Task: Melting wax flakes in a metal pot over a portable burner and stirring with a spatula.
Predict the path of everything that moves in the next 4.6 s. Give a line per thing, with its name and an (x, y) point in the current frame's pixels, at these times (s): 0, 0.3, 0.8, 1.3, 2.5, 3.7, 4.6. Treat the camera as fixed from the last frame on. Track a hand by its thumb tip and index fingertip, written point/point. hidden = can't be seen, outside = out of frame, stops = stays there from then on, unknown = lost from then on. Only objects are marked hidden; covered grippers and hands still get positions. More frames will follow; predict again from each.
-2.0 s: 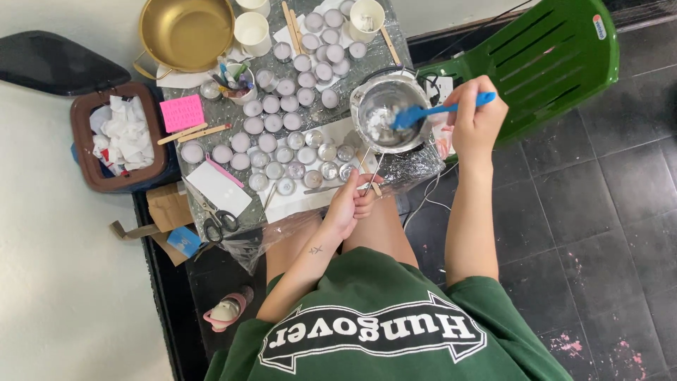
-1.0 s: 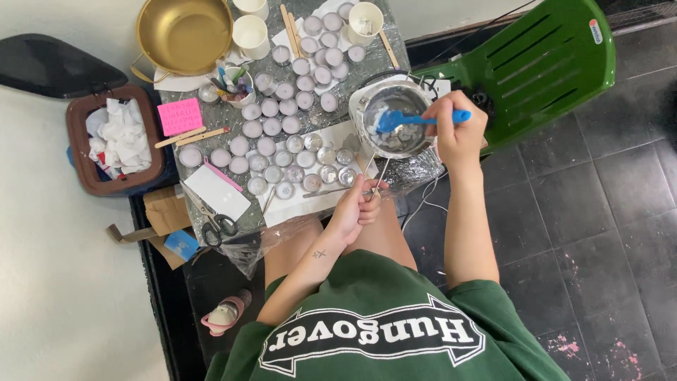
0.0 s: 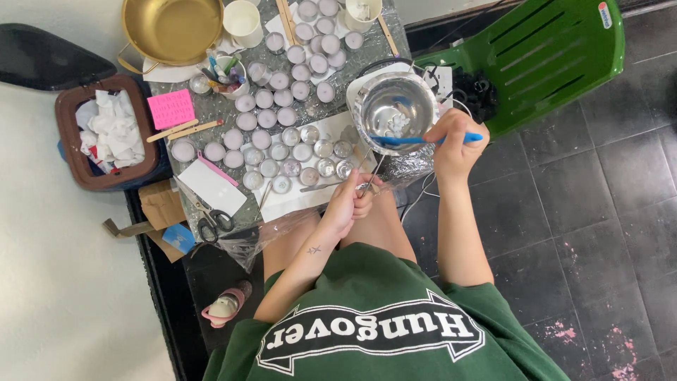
blue silicone spatula: (425, 140) (429, 142) (442, 133) (443, 123) (446, 130) (436, 98) (451, 120)
right hand: (454, 118)/(431, 137) (465, 120)/(439, 142) (477, 106)/(452, 133) (475, 113)/(454, 122) (483, 119)/(453, 129) (458, 38)/(440, 80) (487, 98)/(459, 115)

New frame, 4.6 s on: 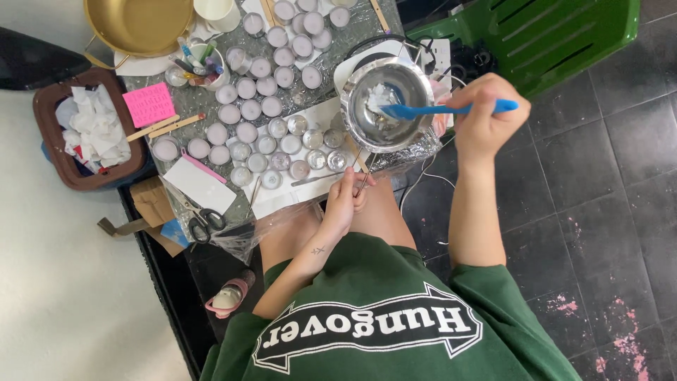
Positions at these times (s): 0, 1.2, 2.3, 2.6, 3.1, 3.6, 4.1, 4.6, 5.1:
blue silicone spatula: (446, 109) (409, 114) (421, 129) (441, 132) (418, 103) (418, 92) (422, 98) (412, 99) (409, 99)
right hand: (485, 85)/(455, 102) (445, 89)/(423, 109) (441, 137)/(443, 133) (464, 126)/(464, 124) (429, 77)/(427, 84) (424, 65)/(422, 70) (430, 74)/(426, 79) (414, 78)/(413, 81) (413, 76)/(409, 83)

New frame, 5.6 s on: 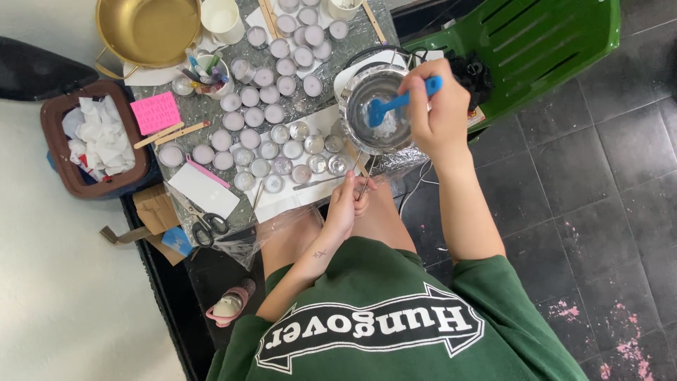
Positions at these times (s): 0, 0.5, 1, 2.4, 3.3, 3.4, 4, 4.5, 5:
blue silicone spatula: (403, 99) (421, 105) (412, 110) (441, 110) (441, 111) (443, 105) (432, 105) (414, 111) (418, 110)
right hand: (409, 79)/(407, 83) (428, 81)/(427, 87) (413, 78)/(427, 85) (450, 87)/(445, 90) (472, 96)/(464, 98) (469, 94)/(460, 95) (449, 94)/(443, 93) (436, 122)/(427, 117) (454, 119)/(443, 115)

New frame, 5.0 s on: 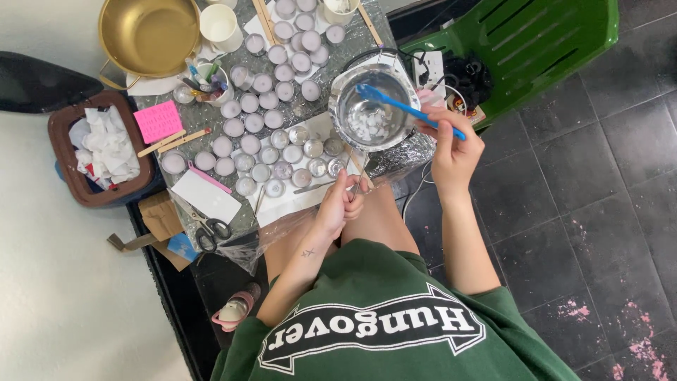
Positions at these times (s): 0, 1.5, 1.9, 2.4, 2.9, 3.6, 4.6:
blue silicone spatula: (410, 111) (381, 129) (402, 124) (419, 128) (411, 141) (414, 128) (417, 118)
left hand: (339, 170)/(362, 190) (339, 166)/(355, 194) (338, 168)/(359, 194) (336, 170)/(361, 175) (350, 175)/(371, 189) stops
right hand: (446, 119)/(436, 115) (395, 156)/(388, 153) (429, 139)/(436, 129) (430, 125)/(431, 121) (429, 123)/(426, 129) (440, 115)/(434, 120) (452, 106)/(445, 109)

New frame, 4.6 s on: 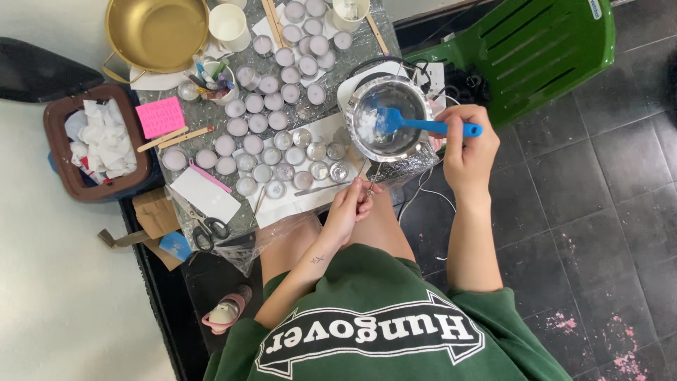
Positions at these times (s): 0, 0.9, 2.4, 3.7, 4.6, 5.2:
blue silicone spatula: (428, 125) (417, 129) (422, 134) (411, 122) (402, 129) (405, 125)
right hand: (464, 114)/(456, 117) (444, 107)/(442, 112) (444, 126)/(438, 129) (438, 123)/(433, 127) (428, 118)/(424, 123) (432, 115)/(428, 124)

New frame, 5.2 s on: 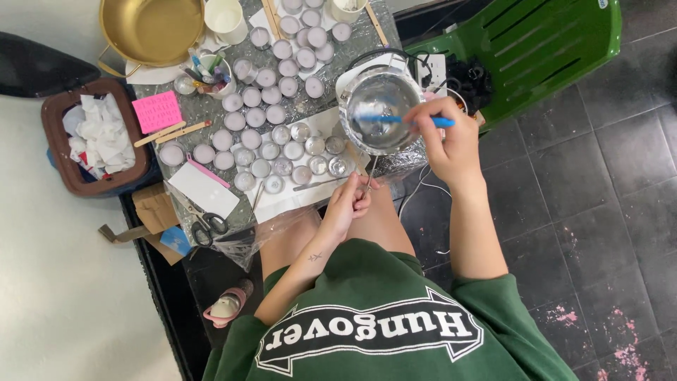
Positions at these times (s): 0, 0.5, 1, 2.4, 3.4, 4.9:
small steel melting pot: (383, 109) (384, 108) (381, 106) (383, 86) (382, 83) (383, 93)
blue silicone spatula: (404, 120) (413, 130) (422, 116) (418, 107) (418, 107) (417, 114)
left hand: (353, 172)/(376, 188) (352, 172)/(375, 186) (351, 171)/(374, 185) (351, 146)/(377, 161) (349, 147)/(375, 161) (350, 155)/(376, 169)
right hand: (431, 109)/(427, 118) (424, 109)/(422, 116) (424, 102)/(423, 109) (437, 129)/(457, 109) (408, 135)/(414, 142) (431, 125)/(441, 106)

